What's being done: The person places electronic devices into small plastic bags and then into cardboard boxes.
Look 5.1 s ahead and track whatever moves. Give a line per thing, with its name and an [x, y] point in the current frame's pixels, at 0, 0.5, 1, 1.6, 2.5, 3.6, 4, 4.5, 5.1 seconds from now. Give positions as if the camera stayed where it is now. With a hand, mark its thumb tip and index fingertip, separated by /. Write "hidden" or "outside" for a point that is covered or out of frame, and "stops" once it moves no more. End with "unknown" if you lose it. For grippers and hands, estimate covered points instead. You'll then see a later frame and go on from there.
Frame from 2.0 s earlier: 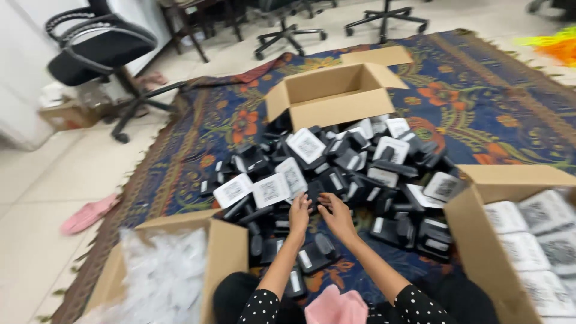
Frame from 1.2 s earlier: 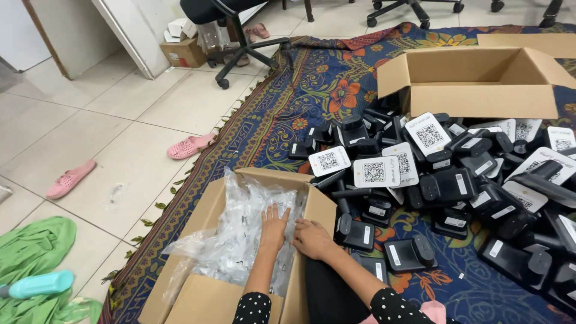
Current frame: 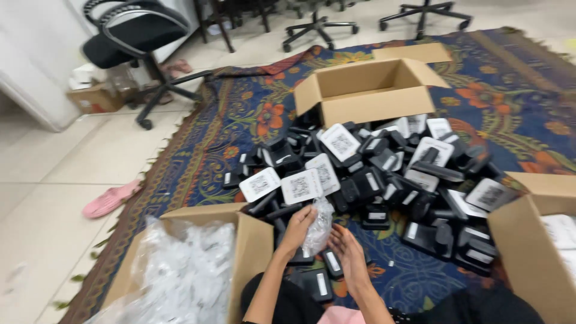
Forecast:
clear plastic bag: [318, 227] [369, 250] [378, 249] [373, 254] [378, 259] [379, 229] [364, 220] [345, 228] [363, 236]
black device with white QR code face: [334, 263] [334, 263] [334, 263] [334, 263] [334, 263] [334, 263] [334, 263] [359, 256] [399, 258]
left hand: [313, 210]/[320, 211] [351, 225]/[356, 229] [347, 217]/[344, 224] [345, 219]/[343, 226] [352, 221]/[346, 226] [370, 247]/[376, 233] [341, 237]/[353, 230] [328, 228]/[332, 206] [348, 246]/[359, 219]
right hand: [348, 231]/[335, 226] [394, 252]/[387, 251] [423, 254]/[414, 263] [397, 259]/[393, 252] [382, 264]/[397, 238] [383, 245]/[376, 238] [384, 229]/[375, 231] [326, 266]/[331, 253] [379, 276]/[391, 264]

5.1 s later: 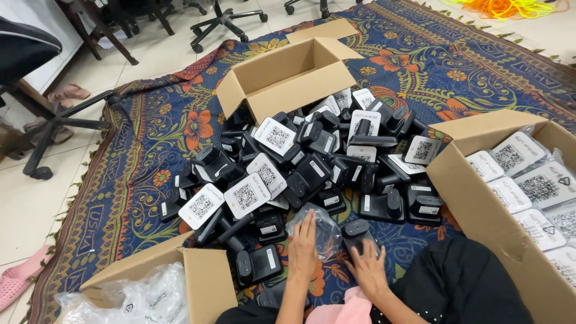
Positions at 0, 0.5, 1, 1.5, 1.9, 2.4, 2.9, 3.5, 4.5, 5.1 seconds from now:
clear plastic bag: [319, 231] [317, 233] [342, 219] [361, 198] [361, 217] [346, 243] [352, 245] [346, 233] [349, 246] [354, 254]
black device with white QR code face: [359, 239] [372, 241] [417, 225] [423, 230] [405, 224] [369, 250] [387, 272] [371, 258] [370, 257] [377, 259]
left hand: [307, 246]/[310, 215] [315, 260]/[324, 234] [320, 221]/[330, 199] [345, 210]/[363, 188] [387, 248]/[388, 228] [380, 234]/[377, 226] [330, 224]/[332, 216] [321, 219]/[306, 206] [338, 223]/[336, 220] [363, 247]/[364, 228]
right hand: [345, 262]/[353, 246] [372, 271]/[363, 245] [401, 235]/[393, 231] [395, 234]/[385, 227] [389, 230]/[381, 229] [362, 233]/[360, 228] [381, 224]/[365, 223] [374, 211]/[371, 197] [351, 224]/[343, 211] [355, 223]/[351, 227]

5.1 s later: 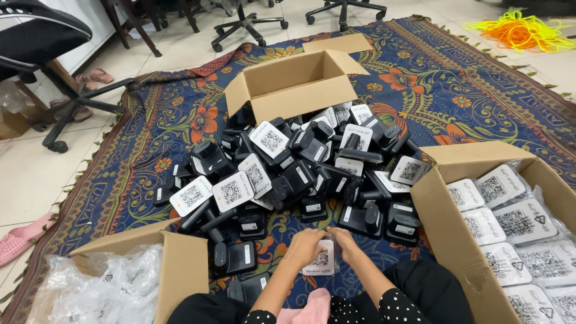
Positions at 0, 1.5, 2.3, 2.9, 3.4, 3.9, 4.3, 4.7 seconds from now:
clear plastic bag: [320, 257] [556, 259] [547, 248] hidden hidden hidden hidden hidden
black device with white QR code face: [320, 258] [553, 259] [544, 249] hidden hidden hidden hidden hidden
clear plastic bag: hidden hidden hidden hidden hidden hidden [109, 255] [162, 215]
left hand: [324, 250]/[327, 232] [535, 275]/[533, 260] [488, 248]/[487, 232] [233, 205]/[231, 193] [118, 291]/[126, 271] [134, 273]/[130, 268] [106, 264]/[107, 259] [145, 216]/[149, 216]
right hand: [328, 229]/[324, 232] [545, 278]/outside [516, 255]/outside [240, 218]/[238, 206] [163, 300]/[164, 292] [164, 297]/[163, 289] [153, 294]/[157, 284] [198, 248]/[202, 236]

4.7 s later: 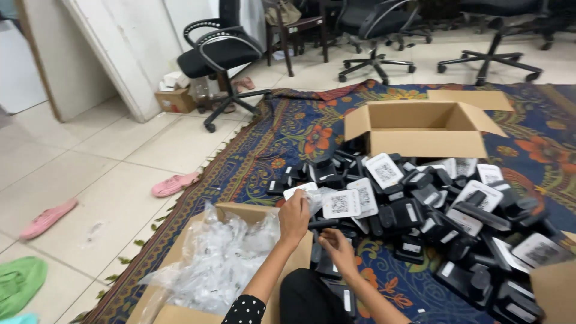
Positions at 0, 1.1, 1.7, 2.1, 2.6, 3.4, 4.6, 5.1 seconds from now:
clear plastic bag: [314, 200] [422, 214] [447, 239] [448, 240] [455, 233] [406, 228] [393, 245] [423, 257]
black device with white QR code face: [340, 297] [340, 297] [340, 297] [340, 297] [340, 297] [340, 297] [428, 291] [457, 272]
left hand: [304, 196]/[304, 197] [406, 205]/[417, 202] [388, 217]/[394, 210] [396, 233]/[399, 222] [460, 239]/[449, 214] [383, 232]/[395, 214] [403, 252]/[421, 239] [420, 248]/[442, 231]
right hand: [321, 238]/[323, 230] [439, 244]/[420, 247] [516, 240]/[514, 263] [534, 241]/[488, 235] [506, 241]/[474, 228] [405, 253]/[399, 255] [437, 318]/[438, 285] [475, 288]/[466, 284]

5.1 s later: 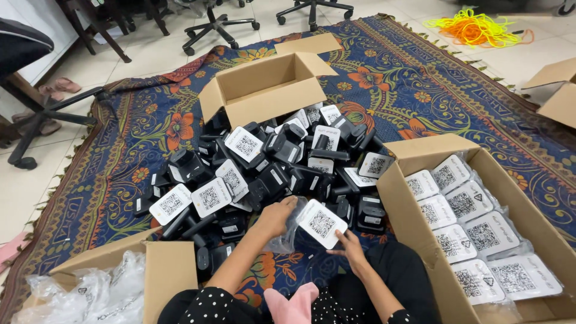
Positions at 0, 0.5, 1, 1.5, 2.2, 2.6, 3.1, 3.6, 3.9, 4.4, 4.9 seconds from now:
clear plastic bag: [286, 229] [301, 235] [304, 200] [307, 232] [300, 245] [291, 240] [293, 237] [298, 250] [297, 250] [301, 251] [320, 216]
black device with white QR code face: [321, 224] [345, 210] [324, 227] [312, 234] [292, 255] [285, 252] [290, 250] [296, 256] [295, 255] [299, 250] [318, 212]
left hand: [282, 222]/[295, 197] [314, 226]/[322, 200] [299, 212]/[317, 189] [336, 265]/[343, 228] [288, 231]/[293, 204] [267, 214]/[268, 208] [272, 222]/[268, 211] [290, 228]/[295, 230] [289, 234]/[294, 229] [302, 244]/[299, 230] [296, 214]/[302, 215]
right hand: [337, 230]/[332, 228] [365, 221]/[349, 219] [346, 231]/[337, 229] [336, 244]/[331, 242] [313, 223]/[300, 219] [316, 220]/[313, 216] [316, 225]/[319, 214] [304, 228]/[300, 226] [297, 227]/[295, 217] [302, 228]/[304, 229] [347, 210]/[342, 205]

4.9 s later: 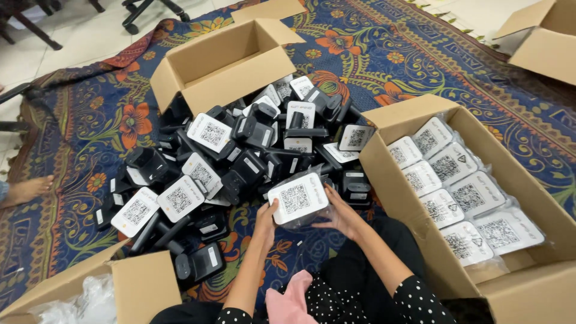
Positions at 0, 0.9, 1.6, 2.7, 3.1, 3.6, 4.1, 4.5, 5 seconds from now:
clear plastic bag: [301, 199] [516, 225] [494, 223] hidden hidden hidden hidden hidden hidden
black device with white QR code face: [299, 198] [513, 229] [493, 225] hidden hidden hidden hidden hidden hidden
clear plastic bag: hidden hidden hidden [99, 299] [102, 290] [63, 302] [260, 230] [260, 228] [268, 232]
left hand: [276, 201]/[283, 200] [478, 223]/[480, 208] [469, 223]/[478, 214] [103, 315]/[92, 303] [107, 285]/[89, 283] [45, 306]/[43, 303] [244, 210]/[247, 208] [225, 209]/[225, 205] [239, 211]/[247, 198]
right hand: [328, 191]/[322, 185] [523, 221]/[543, 203] [494, 212]/[517, 202] outside/[120, 314] outside/[129, 323] [133, 322]/[129, 312] [270, 232]/[282, 214] [292, 232]/[289, 233] [290, 239]/[281, 229]

